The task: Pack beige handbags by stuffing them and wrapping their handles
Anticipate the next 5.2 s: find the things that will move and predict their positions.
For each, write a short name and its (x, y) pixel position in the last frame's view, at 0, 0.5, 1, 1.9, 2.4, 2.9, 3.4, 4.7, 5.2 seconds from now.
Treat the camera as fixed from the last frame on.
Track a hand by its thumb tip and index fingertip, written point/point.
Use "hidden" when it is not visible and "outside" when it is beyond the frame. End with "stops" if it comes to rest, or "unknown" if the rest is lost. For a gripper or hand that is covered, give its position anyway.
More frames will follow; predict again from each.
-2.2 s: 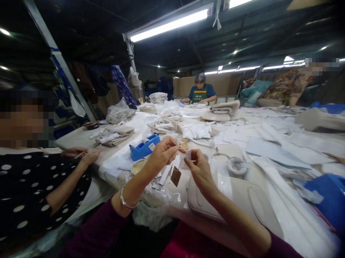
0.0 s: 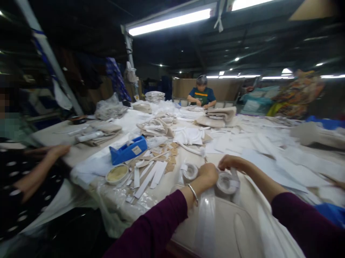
beige handbag with coiled straps: (216, 229) (216, 229) (216, 229) (216, 229) (216, 229) (216, 229) (216, 229) (208, 224) (205, 226)
brown hang tag with string: hidden hidden hidden (225, 157) (223, 161) (221, 161) (233, 158) hidden hidden
left hand: (216, 176)/(218, 174) (217, 175)/(214, 171) (214, 167)/(216, 168) (213, 161)/(208, 156) (214, 158)/(210, 151) unknown

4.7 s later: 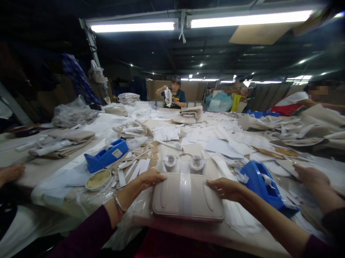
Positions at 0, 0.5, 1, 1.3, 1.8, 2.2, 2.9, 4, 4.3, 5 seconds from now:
beige handbag with coiled straps: (187, 196) (182, 195) (179, 195) (182, 187) (189, 184) (182, 190) (183, 191) hidden hidden (180, 194)
white curved foam insert: hidden hidden hidden hidden hidden hidden hidden (200, 130) (202, 129) (229, 176)
right hand: (207, 182)/(207, 188) (201, 179)/(201, 182) (198, 183)/(198, 181) (199, 183)/(199, 181) (199, 185)/(198, 180) (199, 188)/(201, 182) (201, 184)/(208, 174) (195, 129)/(196, 127) (196, 128)/(196, 128) (223, 166)/(223, 155)

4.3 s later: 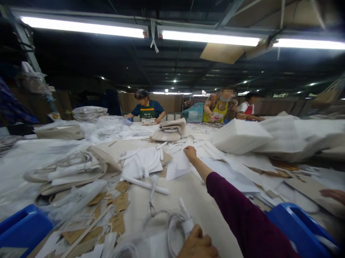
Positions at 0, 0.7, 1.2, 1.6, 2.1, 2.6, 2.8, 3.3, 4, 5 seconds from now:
white curved foam insert: (194, 152) outside outside outside outside outside outside outside outside hidden
right hand: (185, 151)/(185, 151) outside/(255, 218) outside/(224, 250) outside outside outside/(205, 254) outside/(212, 238) outside outside outside/(224, 227)

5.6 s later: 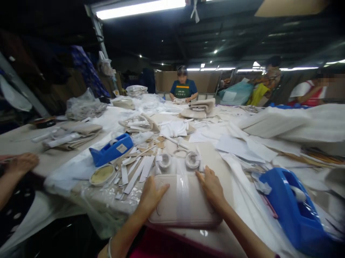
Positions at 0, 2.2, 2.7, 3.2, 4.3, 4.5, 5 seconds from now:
beige handbag with coiled straps: (183, 200) (203, 177) (205, 178) (206, 179) (178, 184) stops
white curved foam insert: hidden hidden (212, 129) (187, 128) (152, 193) (154, 194) (151, 181)
right hand: (199, 172)/(207, 167) (169, 175)/(174, 177) unknown

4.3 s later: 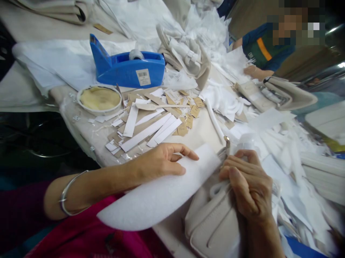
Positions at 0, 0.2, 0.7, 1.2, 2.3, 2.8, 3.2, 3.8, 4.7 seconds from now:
beige handbag with coiled straps: (219, 221) (221, 218) (219, 223) (207, 222) (216, 233) (211, 237) (208, 232) (214, 238) (216, 229)
white curved foam insert: (161, 190) (160, 185) (162, 157) (162, 157) (178, 196) (166, 197) (170, 193) (193, 171) hidden
left hand: (186, 176)/(197, 161) (177, 169)/(193, 158) (193, 216)/(212, 223) (169, 188)/(183, 189) (194, 187)/(204, 168) (134, 201)/(179, 204) (154, 196)/(180, 203) (187, 187)/(184, 187) (205, 196)/(203, 165)
right hand: (233, 173)/(226, 186) (237, 174)/(231, 190) (236, 173)/(230, 189) (207, 170)/(209, 186) (216, 170)/(214, 186) (193, 164)/(201, 181) (194, 170)/(198, 182) (203, 174)/(206, 184) (320, 178)/(302, 159)

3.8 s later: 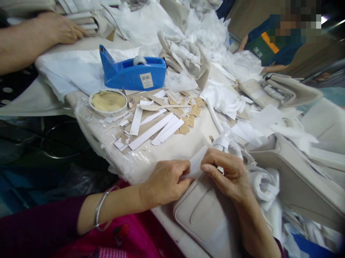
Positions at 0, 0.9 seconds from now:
left hand: (189, 180)/(186, 179) (206, 188)/(204, 160)
right hand: (203, 165)/(207, 175) (311, 165)/(296, 149)

